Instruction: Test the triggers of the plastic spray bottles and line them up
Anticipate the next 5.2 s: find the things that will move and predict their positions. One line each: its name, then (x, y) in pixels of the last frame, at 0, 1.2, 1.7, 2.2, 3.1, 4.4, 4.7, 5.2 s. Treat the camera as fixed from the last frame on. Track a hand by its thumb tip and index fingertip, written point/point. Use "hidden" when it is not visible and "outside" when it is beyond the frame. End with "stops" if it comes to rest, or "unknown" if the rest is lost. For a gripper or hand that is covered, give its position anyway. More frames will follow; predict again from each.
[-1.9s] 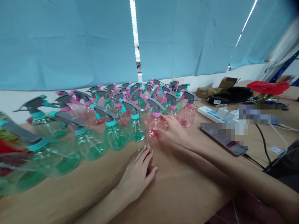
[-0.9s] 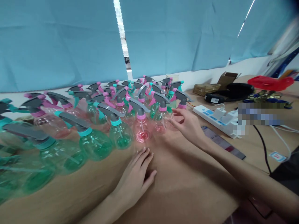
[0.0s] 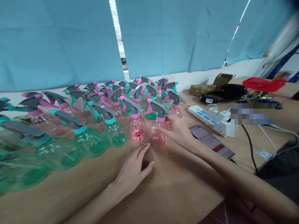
pink spray bottle with grey trigger head: (159, 126) (119, 180) hidden hidden (115, 161) (117, 161) (116, 161) (121, 160)
left hand: (151, 161)/(150, 145) (137, 199)/(129, 158) (127, 189)/(122, 159) (128, 185)/(124, 159) (129, 185)/(126, 161) stops
right hand: (155, 127)/(160, 122) (94, 176)/(99, 161) unknown

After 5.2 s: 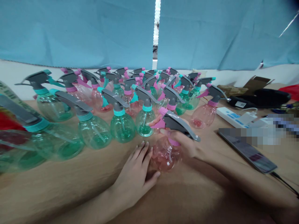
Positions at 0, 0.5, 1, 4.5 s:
right hand: (161, 134)/(154, 128) (161, 129)/(158, 128) (163, 130)/(157, 122) unknown

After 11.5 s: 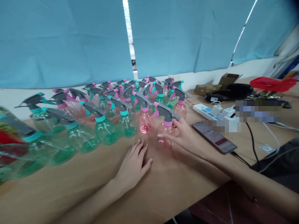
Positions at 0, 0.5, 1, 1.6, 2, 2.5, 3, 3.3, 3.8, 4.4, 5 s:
pink spray bottle with grey trigger head: (166, 130) (164, 113) stops
pink spray bottle with grey trigger head: (180, 108) (180, 108) (180, 108) (180, 108) (180, 108) (187, 125) (153, 148) (135, 156) (130, 159) (135, 150) (137, 150)
left hand: (150, 158)/(147, 146) (167, 152)/(164, 140) (168, 151)/(166, 138) (170, 145)/(168, 134) (170, 144)/(168, 133) (169, 148)/(168, 136) (156, 170)/(146, 137) (138, 175)/(131, 146) (136, 178)/(128, 151) (131, 174)/(128, 153) (131, 174)/(128, 153)
right hand: (161, 135)/(166, 127) (159, 114)/(165, 106) (158, 113)/(163, 107) (182, 109)/(186, 106) (176, 109)/(178, 104) (182, 129)/(190, 125) (147, 157)/(151, 140) (118, 165)/(121, 150) (98, 159)/(97, 148) (123, 140)/(118, 138) (121, 137)/(125, 142)

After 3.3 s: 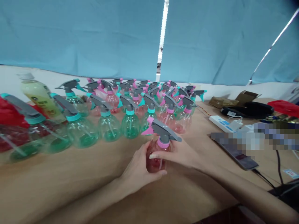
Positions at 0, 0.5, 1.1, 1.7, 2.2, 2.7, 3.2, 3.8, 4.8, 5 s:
pink spray bottle with grey trigger head: (159, 151) (157, 153) (163, 144) stops
left hand: (162, 170)/(157, 141) (161, 172)/(153, 145) (151, 168)/(149, 147) stops
right hand: (152, 155)/(153, 141) (142, 144)/(138, 134) (157, 133)/(151, 130) (156, 129)/(157, 136) (157, 131)/(157, 133) (157, 130)/(151, 121) (157, 131)/(151, 121) (157, 131)/(151, 124) (157, 128)/(156, 130) (157, 130)/(155, 127)

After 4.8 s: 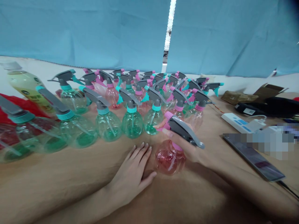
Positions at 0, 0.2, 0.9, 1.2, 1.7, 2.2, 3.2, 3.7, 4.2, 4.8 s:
right hand: (165, 132)/(163, 134) (165, 134)/(162, 130) (164, 134)/(159, 128) (164, 133)/(160, 128) (165, 134)/(158, 125) (164, 134)/(157, 125) (164, 134)/(165, 139) (165, 135)/(165, 139) (164, 136)/(160, 128) (164, 136)/(160, 129)

